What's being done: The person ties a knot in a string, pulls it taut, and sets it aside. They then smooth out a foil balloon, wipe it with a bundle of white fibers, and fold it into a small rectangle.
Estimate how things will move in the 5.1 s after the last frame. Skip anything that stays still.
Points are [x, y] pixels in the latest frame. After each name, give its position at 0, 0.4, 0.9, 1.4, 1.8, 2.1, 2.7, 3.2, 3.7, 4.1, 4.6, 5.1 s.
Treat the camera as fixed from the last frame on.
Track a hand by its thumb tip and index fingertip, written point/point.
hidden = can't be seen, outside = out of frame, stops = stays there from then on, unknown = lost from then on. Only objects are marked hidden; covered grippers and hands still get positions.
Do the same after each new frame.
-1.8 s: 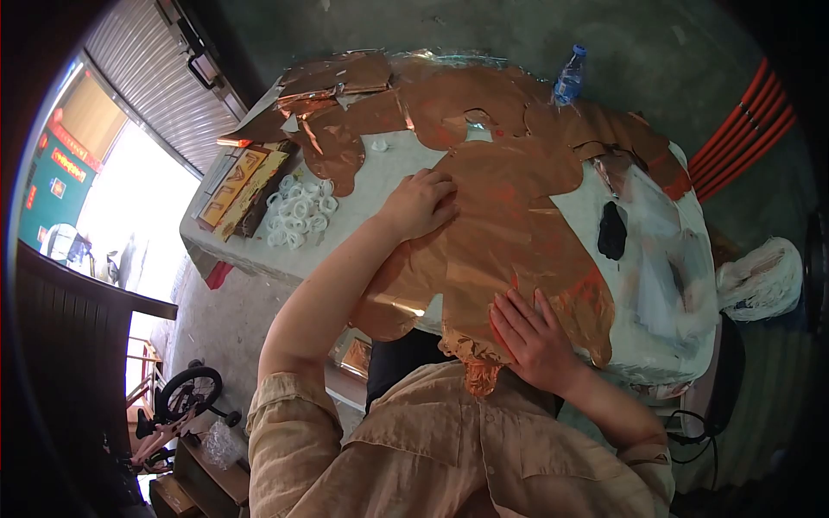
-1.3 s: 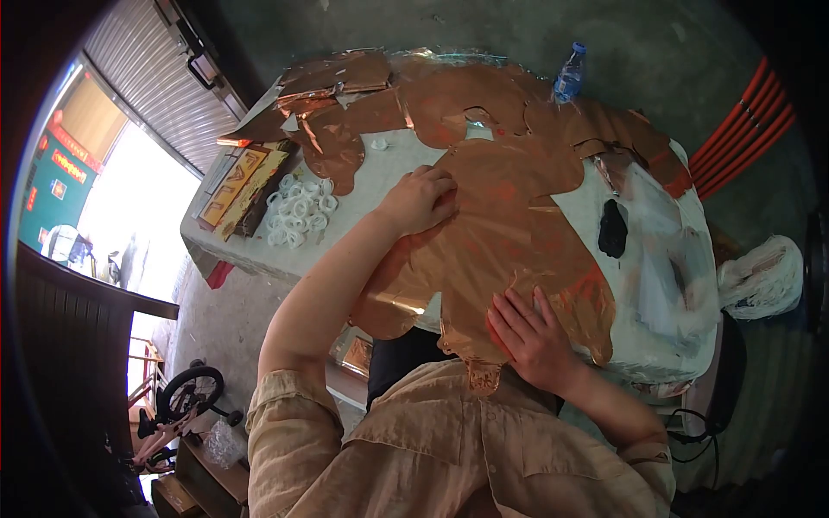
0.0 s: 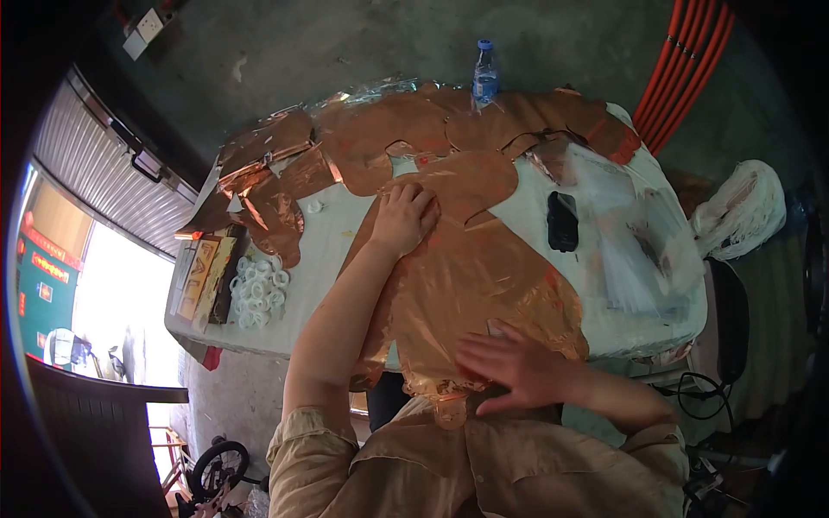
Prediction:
copper foil balloon: [460, 269] [455, 271] [454, 270] [440, 254] [430, 277] [429, 282] [421, 283] [427, 276] stops
left hand: [435, 211]/[431, 194] [438, 213]/[437, 194] [438, 212]/[439, 192] [430, 215]/[435, 197] [432, 218]/[432, 205] [432, 214]/[436, 188] [427, 216]/[437, 190] [430, 218]/[431, 204] [427, 222]/[421, 219] [434, 212]/[426, 199] [436, 216]/[432, 203] [433, 215]/[436, 186]
right hand: [482, 391]/[468, 353] [558, 294]/[570, 289] [554, 285]/[556, 267] [401, 307]/[388, 289] [446, 240]/[437, 221] [436, 263]/[443, 222] [438, 312]/[442, 258] [446, 245]/[454, 202] [428, 247]/[445, 199] [438, 208]/[444, 178] unknown

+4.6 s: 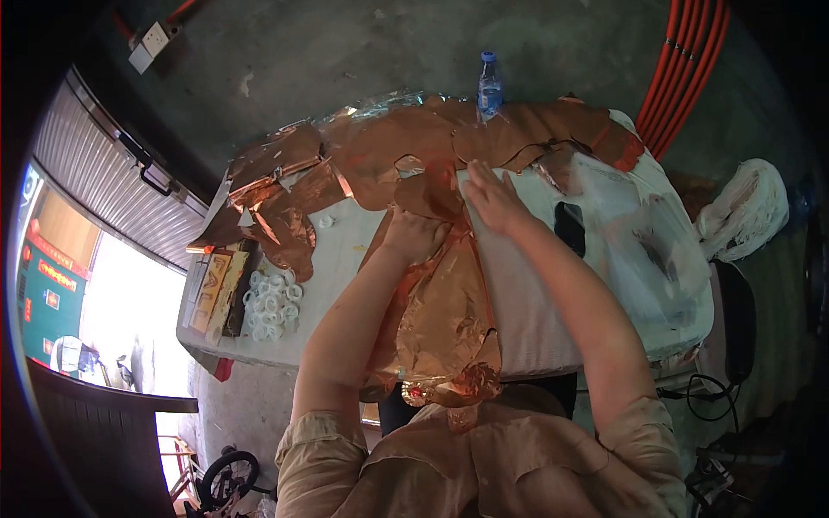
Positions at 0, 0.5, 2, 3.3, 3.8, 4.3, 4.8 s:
copper foil balloon: [443, 285] [438, 288] [434, 279] [427, 290] [413, 300] [439, 296] [438, 291]
left hand: [446, 230]/[442, 216] [443, 228]/[445, 199] [446, 214]/[456, 201] [395, 284]/[390, 262] [337, 372]/[323, 371] [409, 380]/[398, 358] [423, 337]/[417, 305]

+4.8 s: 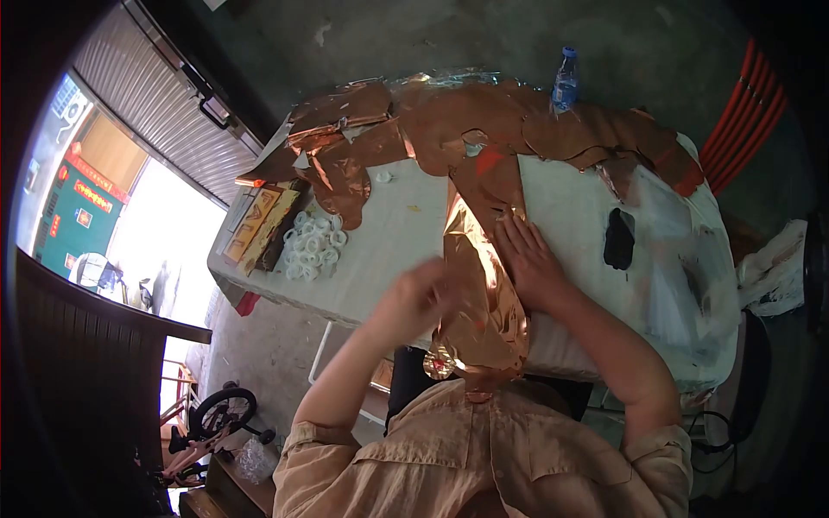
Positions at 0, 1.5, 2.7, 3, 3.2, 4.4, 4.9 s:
copper foil balloon: [483, 265] [483, 270] [476, 292] [475, 294] [480, 289] [478, 231] [478, 229]
left hand: [460, 306]/[461, 274] [462, 251]/[457, 211] [431, 348]/[450, 326] [440, 326]/[457, 309] [440, 327]/[458, 311] [456, 265]/[453, 266] [450, 292]/[458, 270]
right hand: [504, 266]/[502, 223] [492, 275]/[488, 234] [485, 312]/[481, 262] unknown

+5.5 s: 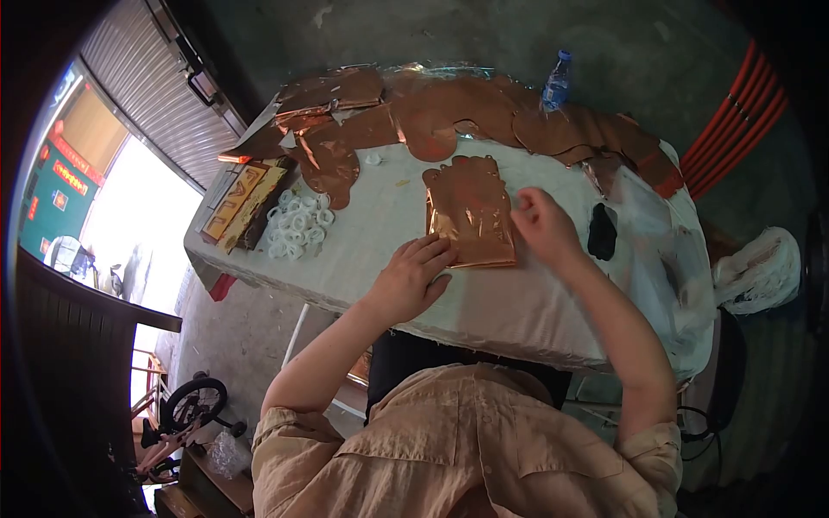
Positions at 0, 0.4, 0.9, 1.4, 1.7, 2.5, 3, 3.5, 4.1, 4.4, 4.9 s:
left hand: [444, 278]/[454, 251] [425, 262]/[432, 234] [426, 242]/[437, 227] [434, 225]/[433, 198] [439, 234]/[432, 190] [424, 256]/[438, 189] [438, 230]/[432, 179] [432, 205]/[422, 173] [454, 232]/[456, 205] [458, 249]/[463, 211] [458, 248]/[465, 211]
right hand: [509, 215]/[518, 206] [470, 252]/[477, 208] unknown

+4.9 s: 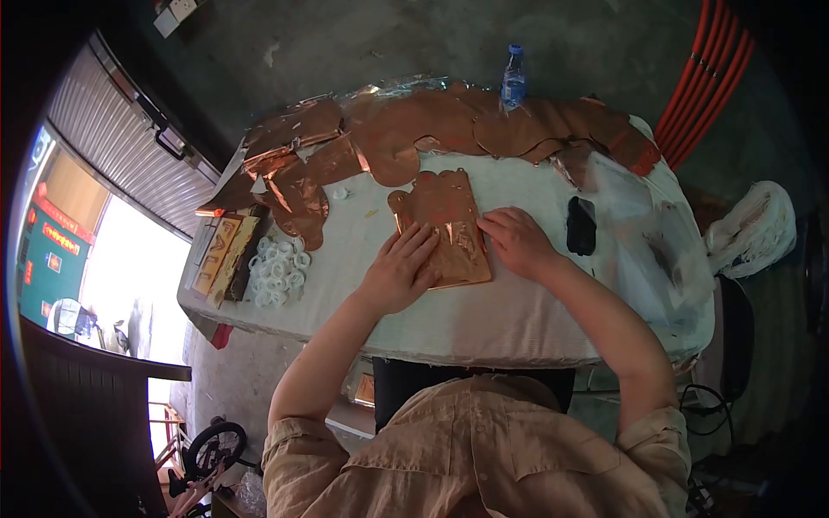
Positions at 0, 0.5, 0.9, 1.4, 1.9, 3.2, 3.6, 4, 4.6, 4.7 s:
copper foil balloon: [444, 228] [443, 228] [444, 229] [443, 228] [441, 228] [453, 290] [449, 273] [450, 284] [452, 294] [451, 294]
left hand: [433, 271]/[434, 233] [434, 272]/[434, 233] [431, 271]/[434, 233] [434, 270]/[434, 234] [426, 262]/[425, 226] [403, 267]/[402, 259] [406, 260]/[405, 246] [403, 264]/[402, 251] [427, 321]/[434, 292] [427, 323]/[432, 295]
right hand: [494, 238]/[482, 222] [490, 240]/[482, 221] [485, 234]/[479, 220] [457, 211]/[471, 205] [461, 215]/[466, 210] [481, 256]/[479, 248] [475, 251]/[466, 235] [470, 250]/[470, 240] [484, 266]/[481, 261] [491, 264]/[485, 258]

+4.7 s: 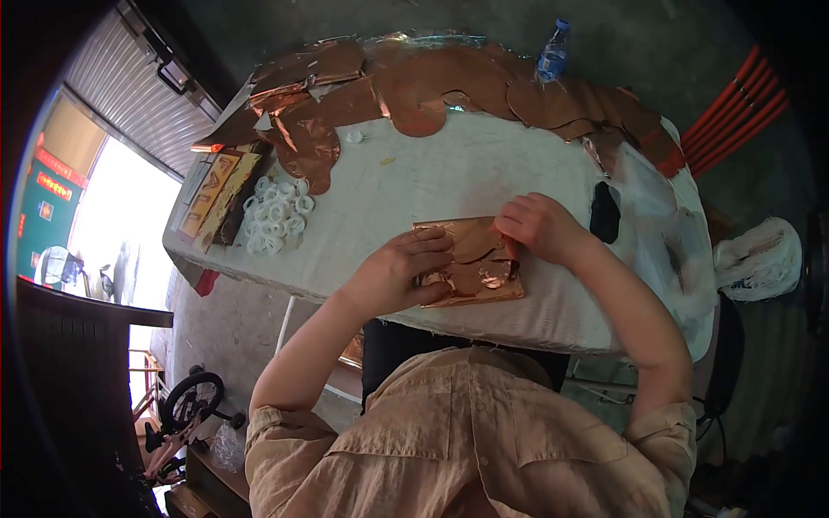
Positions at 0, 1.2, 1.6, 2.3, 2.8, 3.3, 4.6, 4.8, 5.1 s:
copper foil balloon: [469, 260] [454, 263] stops
left hand: [441, 289]/[450, 259] [387, 268]/[397, 241] [406, 235]/[411, 228] [413, 236]/[421, 228] [420, 240]/[426, 220] [409, 245]/[410, 236] [419, 241]/[426, 230] [418, 245]/[423, 236] [413, 255]/[418, 244]
right hand: [514, 235]/[510, 228] [458, 274]/[468, 213] [459, 273]/[466, 212] unknown

